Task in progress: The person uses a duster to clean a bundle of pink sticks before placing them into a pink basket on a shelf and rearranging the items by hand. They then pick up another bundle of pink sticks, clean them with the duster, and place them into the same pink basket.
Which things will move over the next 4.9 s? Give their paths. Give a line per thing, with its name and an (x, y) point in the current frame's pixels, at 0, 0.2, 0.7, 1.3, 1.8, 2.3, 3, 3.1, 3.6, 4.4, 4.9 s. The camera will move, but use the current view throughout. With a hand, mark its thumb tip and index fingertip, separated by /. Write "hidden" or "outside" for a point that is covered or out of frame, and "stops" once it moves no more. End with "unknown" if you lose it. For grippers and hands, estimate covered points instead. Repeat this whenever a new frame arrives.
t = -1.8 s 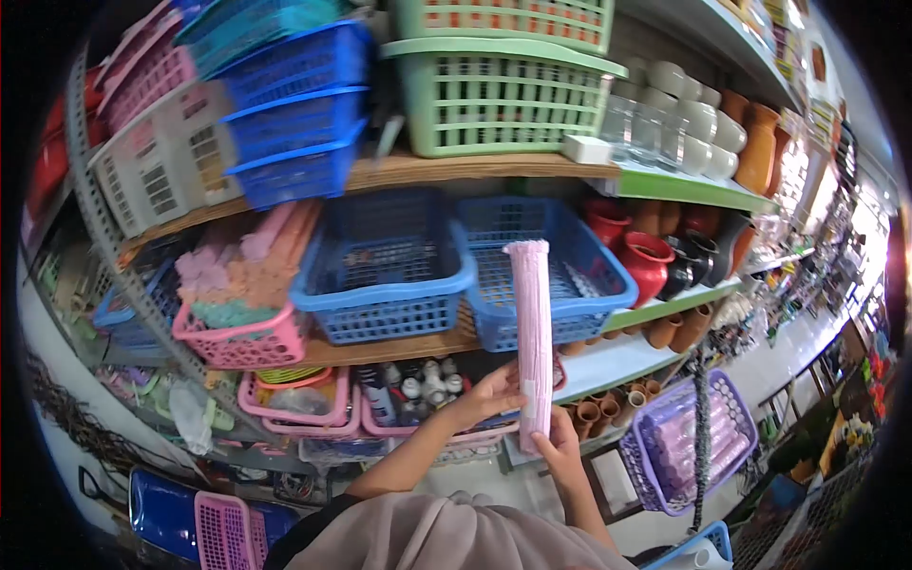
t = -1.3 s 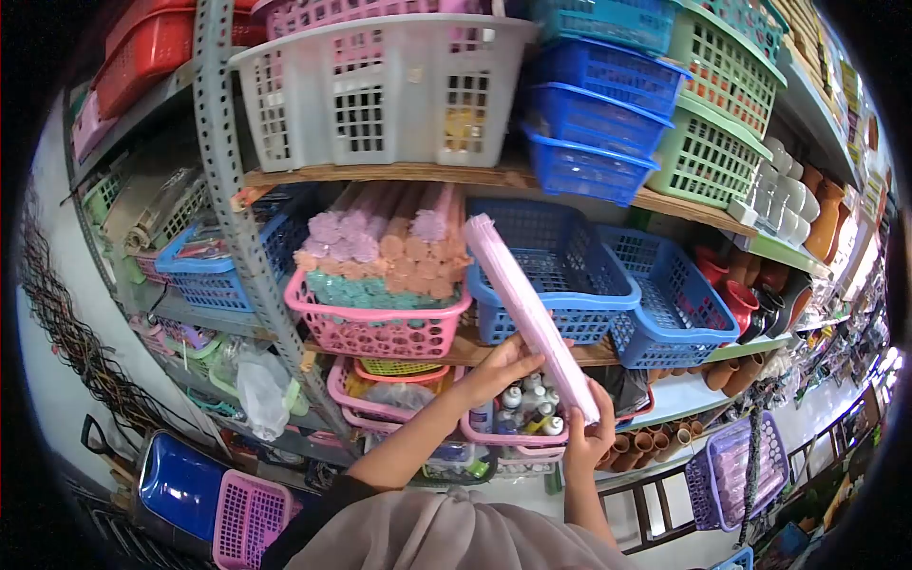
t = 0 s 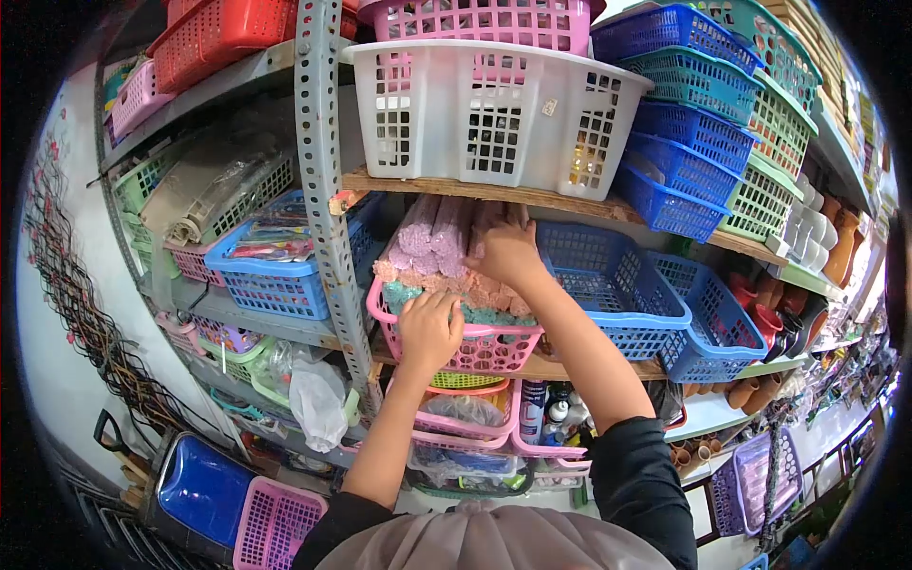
bundle of pink sticks: hidden hidden hidden hidden hidden (779, 500) (779, 500) (779, 500) (773, 504) (786, 475) (799, 460)
grey fluffy duster: (772, 473) (772, 473) (772, 473) (772, 473) (772, 473) (772, 473) (780, 474) (780, 474) (803, 493) (819, 478) (788, 457)
left hand: (457, 307)/(457, 301) (457, 307)/(457, 301) (455, 306)/(459, 300) (468, 305)/(474, 293) (706, 440)/(716, 436) (748, 508)/(752, 507) (755, 500)/(756, 501) (757, 501)/(756, 501) (770, 514)/(768, 498) (787, 468)/(784, 483) (796, 451)/(795, 470)
right hand: (476, 249)/(487, 234) (494, 225)/(508, 220) (513, 231)/(517, 224) (518, 273)/(551, 229) (710, 439)/(719, 424) (755, 505)/(759, 499) (763, 522)/(770, 519) (765, 521)/(770, 520) (770, 522)/(770, 528) (779, 524)/(781, 528) (779, 510)/(781, 516)

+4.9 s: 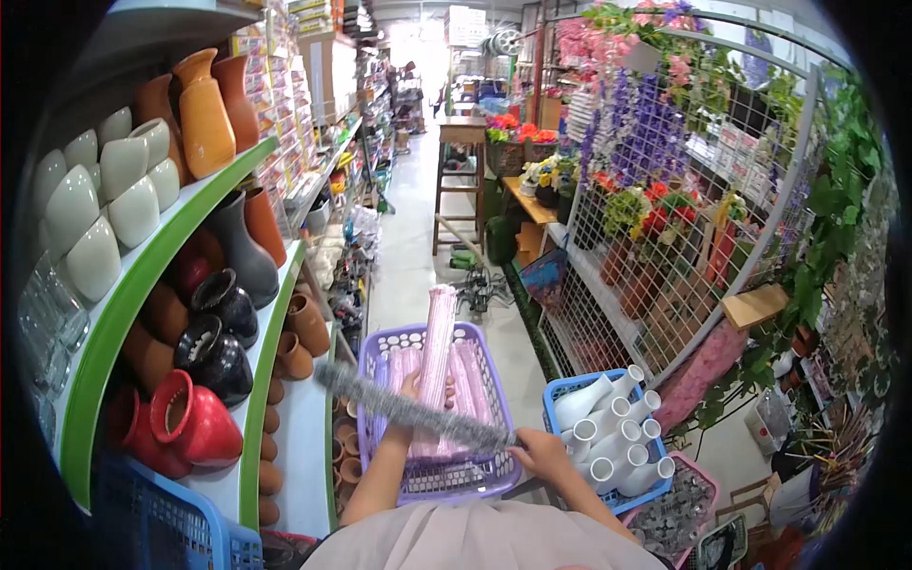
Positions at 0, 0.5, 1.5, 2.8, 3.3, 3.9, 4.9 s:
bundle of pink sticks: (435, 365) (475, 406) (600, 501) (601, 506) (599, 500) (547, 506) (399, 471)
grey fluffy duster: (423, 413) (471, 455) (651, 467) (616, 498) (581, 548) (585, 475) (427, 412)
left hand: (417, 368)/(449, 378) (450, 409)/(484, 410) (585, 503)/(603, 508) (586, 517)/(599, 521) (582, 517)/(589, 496) (527, 516)/(550, 511) (391, 478)/(383, 459)
right hand: (511, 444)/(521, 434) (563, 475)/(574, 466) (658, 544)/(666, 540) (662, 541)/(671, 537) (649, 554)/(661, 545) (634, 532)/(645, 526) (504, 462)/(519, 455)

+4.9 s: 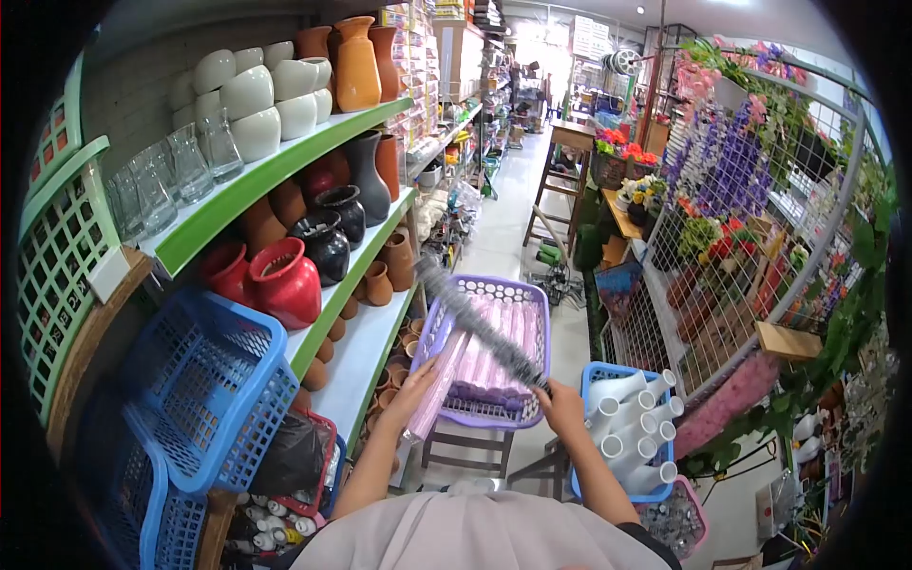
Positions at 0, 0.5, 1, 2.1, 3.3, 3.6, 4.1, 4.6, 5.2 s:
bundle of pink sticks: (443, 373) (392, 335) (409, 394) hidden hidden hidden hidden hidden hidden
left hand: (436, 373)/(434, 361) (380, 338)/(388, 327) (414, 421)/(402, 387) unknown
right hand: (532, 390)/(546, 393) (521, 374)/(531, 366) (464, 450)/(457, 428) unknown

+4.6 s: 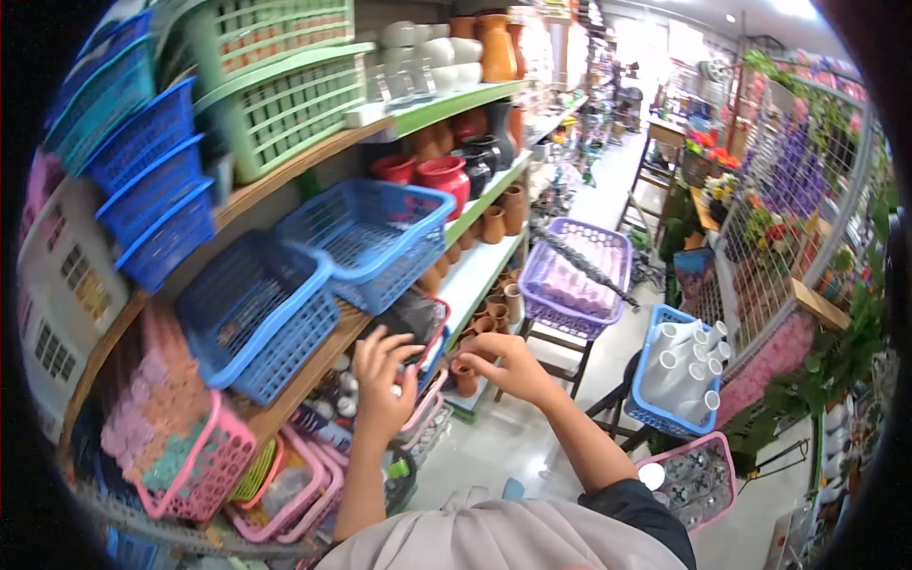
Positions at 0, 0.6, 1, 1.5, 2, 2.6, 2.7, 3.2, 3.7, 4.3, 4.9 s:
bundle of pink sticks: hidden (557, 262) (557, 262) (557, 262) (557, 263) (560, 227) (566, 224) (573, 230) stops
grey fluffy duster: (581, 264) (581, 264) (578, 256) (574, 260) (577, 251) (585, 230) (560, 250) (571, 254) (618, 220) (574, 245) (599, 215)
left hand: (407, 372)/(414, 353) (566, 310)/(571, 303) (556, 281)/(554, 274) (560, 273)/(549, 273) (560, 267)/(546, 265) (551, 225)/(565, 237) (554, 226)/(566, 239) (563, 234)/(570, 241) (561, 233)/(569, 237) stops
right hand: (466, 360)/(464, 356) (589, 308)/(589, 308) (608, 287)/(613, 278) (613, 293)/(614, 283) (614, 291)/(616, 280) (614, 282)/(620, 280) (612, 286)/(617, 281) (616, 287)/(625, 283) (628, 281)/(638, 283) (614, 287)/(622, 286) (622, 278)/(631, 278)

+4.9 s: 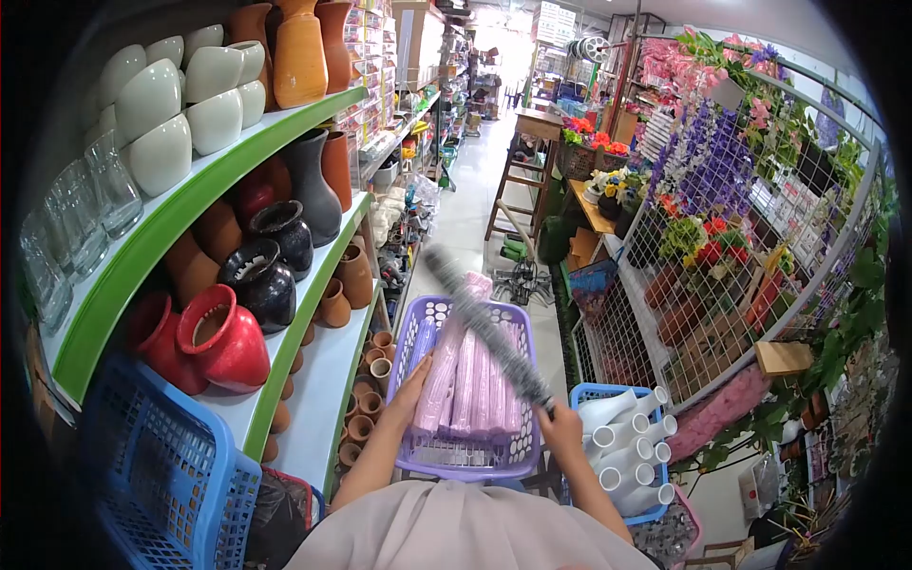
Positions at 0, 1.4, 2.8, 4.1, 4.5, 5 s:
bundle of pink sticks: (446, 355) (480, 360) (510, 369) (481, 391) (476, 399) (466, 402)
grey fluffy duster: (487, 331) (475, 390) stops
left hand: (427, 357)/(442, 352) (459, 377)/(476, 377) (495, 409)/(490, 374) (506, 396)/(493, 368) (506, 396)/(490, 371) (494, 390)/(482, 368)
right hand: (536, 412)/(548, 406) (542, 310)/(534, 294) (531, 327)/(543, 325) (488, 355)/(501, 360) (483, 361)/(496, 366) (495, 390)/(497, 354)

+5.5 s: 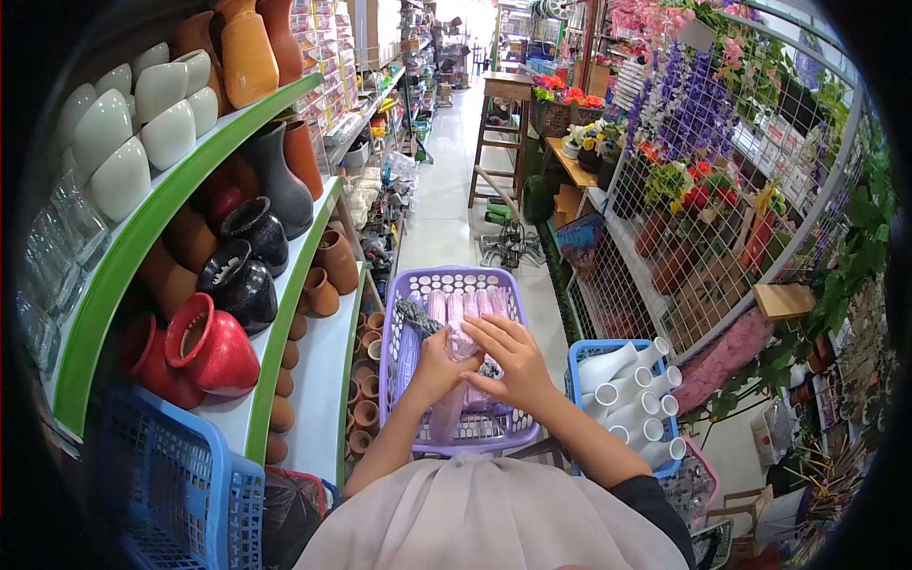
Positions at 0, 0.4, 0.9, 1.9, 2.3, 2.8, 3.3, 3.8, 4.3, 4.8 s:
bundle of pink sticks: (453, 375) (458, 370) (473, 364) (456, 531) outside hidden hidden hidden hidden hidden
left hand: (482, 354)/(469, 338) (487, 350)/(477, 327) (503, 352)/(489, 298) (413, 499)/(364, 461) unknown
right hand: (467, 374)/(468, 326) (479, 356)/(474, 320) (497, 343)/(494, 318) (515, 496)/(519, 436) outside unknown

